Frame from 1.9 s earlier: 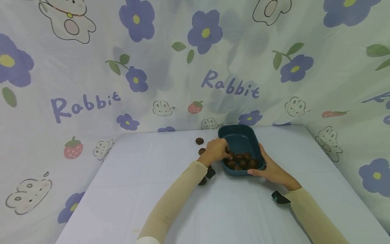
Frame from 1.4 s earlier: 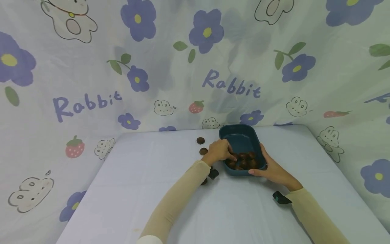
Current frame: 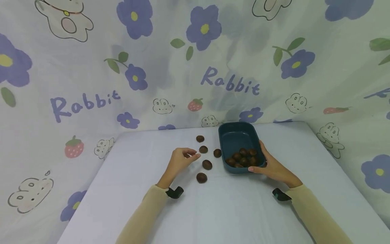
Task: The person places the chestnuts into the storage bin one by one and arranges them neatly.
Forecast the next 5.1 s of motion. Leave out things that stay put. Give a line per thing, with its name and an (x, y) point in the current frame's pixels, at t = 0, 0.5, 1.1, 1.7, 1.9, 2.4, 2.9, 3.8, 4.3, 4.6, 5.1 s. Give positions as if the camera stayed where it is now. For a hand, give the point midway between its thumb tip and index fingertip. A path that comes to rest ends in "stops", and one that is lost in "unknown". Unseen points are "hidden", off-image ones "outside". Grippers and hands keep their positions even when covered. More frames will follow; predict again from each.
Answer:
brown chestnut: (202, 178) (202, 178) (201, 178) (202, 177) (202, 173) (206, 160) (213, 149) (227, 147) (229, 150) (230, 153) (230, 154)
left hand: (193, 155) (191, 174) (195, 181) (196, 180) (196, 177) (199, 163) (207, 150) (221, 148) (223, 151) (223, 153) (223, 155)

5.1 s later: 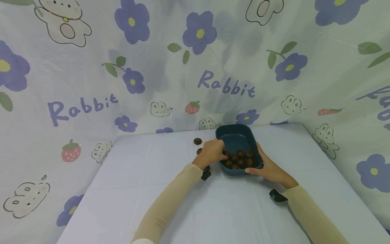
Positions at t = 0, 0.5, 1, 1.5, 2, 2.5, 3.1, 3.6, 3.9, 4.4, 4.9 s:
brown chestnut: (207, 169) (207, 169) (207, 169) (207, 169) (207, 169) (207, 169) (205, 166) (204, 166) (202, 161) (201, 152) (208, 144)
left hand: (220, 157) (220, 157) (224, 160) (221, 148) (197, 144) (193, 159) (200, 170) (200, 170) (197, 163) (196, 153) (203, 145)

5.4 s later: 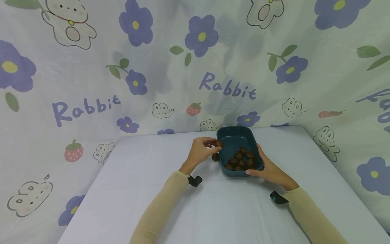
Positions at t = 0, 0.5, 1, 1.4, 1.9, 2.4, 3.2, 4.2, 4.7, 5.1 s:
brown chestnut: (218, 144) (225, 146) (227, 150) (230, 152) stops
left hand: (213, 145) (220, 147) (223, 151) (225, 154) (226, 154) (227, 155) (212, 141) (193, 148) (196, 154) (196, 154)

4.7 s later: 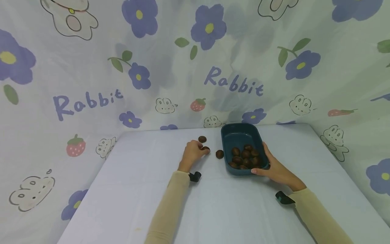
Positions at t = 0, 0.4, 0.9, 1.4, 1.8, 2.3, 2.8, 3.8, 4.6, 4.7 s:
brown chestnut: (206, 150) (206, 150) (205, 150) (204, 147) (206, 143) (209, 140) (217, 141) (231, 150) stops
left hand: (200, 151) (200, 151) (199, 152) (198, 148) (200, 144) (204, 141) (212, 142) (225, 150) (226, 154) (226, 155)

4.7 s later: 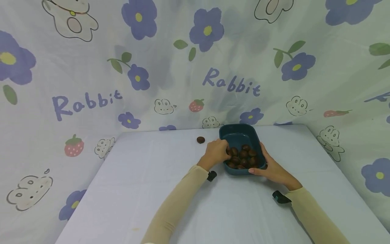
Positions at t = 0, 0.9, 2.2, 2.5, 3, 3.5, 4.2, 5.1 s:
brown chestnut: (218, 154) (218, 154) (218, 154) (217, 154) (218, 154) (214, 152) (211, 146) (219, 139)
left hand: (224, 155) (227, 158) (209, 150) (211, 153) (212, 156) (208, 153) (205, 147) (212, 141)

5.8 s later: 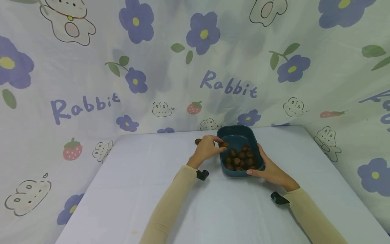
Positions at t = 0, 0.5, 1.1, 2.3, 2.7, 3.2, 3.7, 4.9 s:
brown chestnut: (224, 145) (227, 149) (227, 150) (229, 151) (229, 151) (231, 153) stops
left hand: (218, 146) (221, 150) (221, 151) (223, 154) (226, 154) (226, 150) (205, 130) (193, 143)

